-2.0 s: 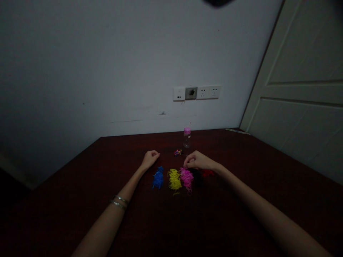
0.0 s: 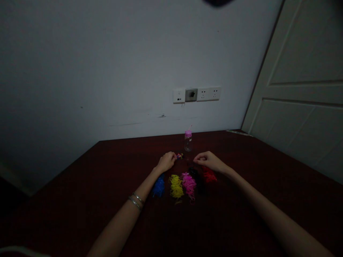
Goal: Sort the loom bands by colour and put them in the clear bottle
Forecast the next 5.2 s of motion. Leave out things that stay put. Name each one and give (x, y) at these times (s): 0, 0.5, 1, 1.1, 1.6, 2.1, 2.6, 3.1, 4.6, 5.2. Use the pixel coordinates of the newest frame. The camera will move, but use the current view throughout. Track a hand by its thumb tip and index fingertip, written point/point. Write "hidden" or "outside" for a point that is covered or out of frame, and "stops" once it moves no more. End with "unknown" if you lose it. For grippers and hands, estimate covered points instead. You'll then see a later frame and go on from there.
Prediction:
blue loom band: hidden (176, 158) (173, 158) (169, 160) (162, 173) hidden hidden hidden hidden hidden
left hand: (175, 158)/(176, 159) (174, 156)/(176, 157) (170, 157)/(171, 158) (166, 160)/(167, 162) (159, 173)/(159, 174) (158, 172)/(159, 171) (157, 161)/(157, 162) (158, 160)/(158, 163) (157, 158)/(158, 164) (175, 155)/(174, 153)
right hand: (195, 162)/(194, 164) (196, 162)/(195, 164) (196, 162)/(195, 164) (196, 162)/(195, 164) (196, 163)/(195, 164) (197, 162)/(196, 163) (188, 159)/(188, 159) (183, 160)/(184, 159) (186, 151)/(186, 153) (182, 151)/(181, 152)

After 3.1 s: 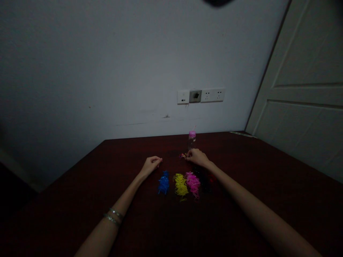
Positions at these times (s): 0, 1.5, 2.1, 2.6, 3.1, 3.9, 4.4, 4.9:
black loom band: hidden (188, 152) (184, 152) (183, 153) (189, 155) (195, 165) hidden hidden
left hand: (162, 159)/(162, 162) (161, 157)/(162, 163) (179, 154)/(178, 153) (181, 152)/(183, 153) (179, 155)/(180, 156) (175, 156)/(176, 156) (177, 159)/(178, 158) (178, 159)/(179, 159)
right hand: (186, 159)/(188, 159) (190, 151)/(190, 153) (186, 151)/(185, 152) (185, 151)/(184, 152) (192, 154)/(190, 155) (198, 165)/(196, 164) (201, 157)/(197, 159) (200, 158)/(198, 160)

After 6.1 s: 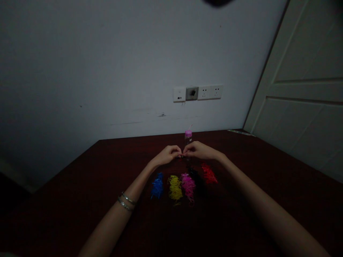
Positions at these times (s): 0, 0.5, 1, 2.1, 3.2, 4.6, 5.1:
red loom band: (183, 155) (200, 160) (202, 161) hidden hidden hidden hidden
black loom band: hidden hidden hidden hidden hidden (187, 155) (191, 165)
left hand: (180, 154)/(182, 156) (177, 158)/(177, 159) (179, 162)/(179, 161) (179, 159)/(181, 160) (168, 145)/(168, 149) (160, 147)/(162, 151) (162, 148)/(163, 152)
right hand: (187, 155)/(184, 158) (204, 158)/(202, 160) (207, 159)/(203, 161) (209, 153)/(205, 154) (204, 153)/(201, 154) (192, 155)/(190, 157) (197, 165)/(194, 167)

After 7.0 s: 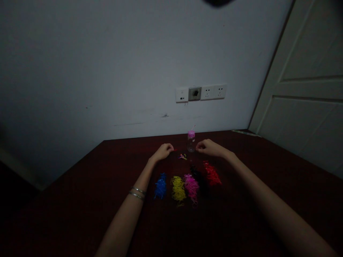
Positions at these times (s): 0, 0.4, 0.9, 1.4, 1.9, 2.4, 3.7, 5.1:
red loom band: (175, 151) (184, 147) (197, 150) (206, 159) hidden hidden hidden hidden
yellow loom band: hidden hidden hidden hidden hidden (185, 158) (186, 159) (177, 175)
left hand: (172, 150)/(174, 151) (182, 147)/(183, 149) (180, 147)/(181, 148) (178, 159)/(177, 158) (175, 156)/(177, 157) (175, 152)/(176, 152) (157, 157)/(160, 155) (155, 158)/(159, 156)
right hand: (199, 151)/(197, 153) (189, 150)/(185, 145) (198, 151)/(198, 153) (210, 159)/(206, 160) (209, 157)/(206, 159) (208, 156)/(205, 158) (188, 160)/(188, 159) (180, 176)/(178, 175)

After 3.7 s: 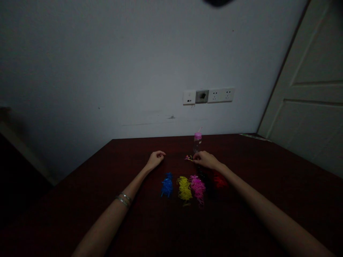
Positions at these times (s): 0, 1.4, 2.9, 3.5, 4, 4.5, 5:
yellow loom band: (192, 160) (183, 176) hidden hidden hidden hidden hidden
pink loom band: hidden hidden (187, 158) (186, 157) (191, 168) hidden hidden
left hand: (163, 157)/(166, 156) (161, 158)/(164, 156) (184, 160)/(186, 158) (185, 158)/(186, 158) (189, 168)/(191, 169) (187, 164)/(187, 166) (175, 151)/(175, 158)
right hand: (194, 161)/(193, 161) (186, 176)/(184, 176) (220, 151)/(220, 155) stops

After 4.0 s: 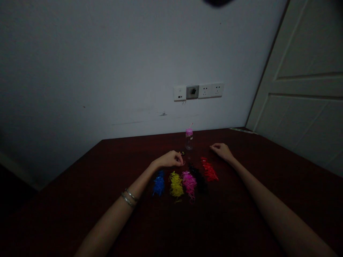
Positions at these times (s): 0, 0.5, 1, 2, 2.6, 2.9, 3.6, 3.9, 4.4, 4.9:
left hand: (181, 165)/(183, 166) (179, 161)/(179, 163) (168, 149)/(168, 155) (168, 151)/(168, 158) (168, 152)/(169, 158) (168, 151)/(169, 158) (168, 152)/(168, 158) (169, 152)/(169, 158) (173, 157)/(173, 157) (177, 155)/(177, 156)
right hand: (211, 147)/(211, 150) (211, 147)/(211, 150) (212, 145)/(211, 149) (188, 154)/(184, 151) (188, 154)/(188, 154) (191, 152)/(191, 153) (194, 153)/(196, 156) (206, 140)/(211, 148) (214, 142)/(216, 150) (214, 142)/(216, 150)

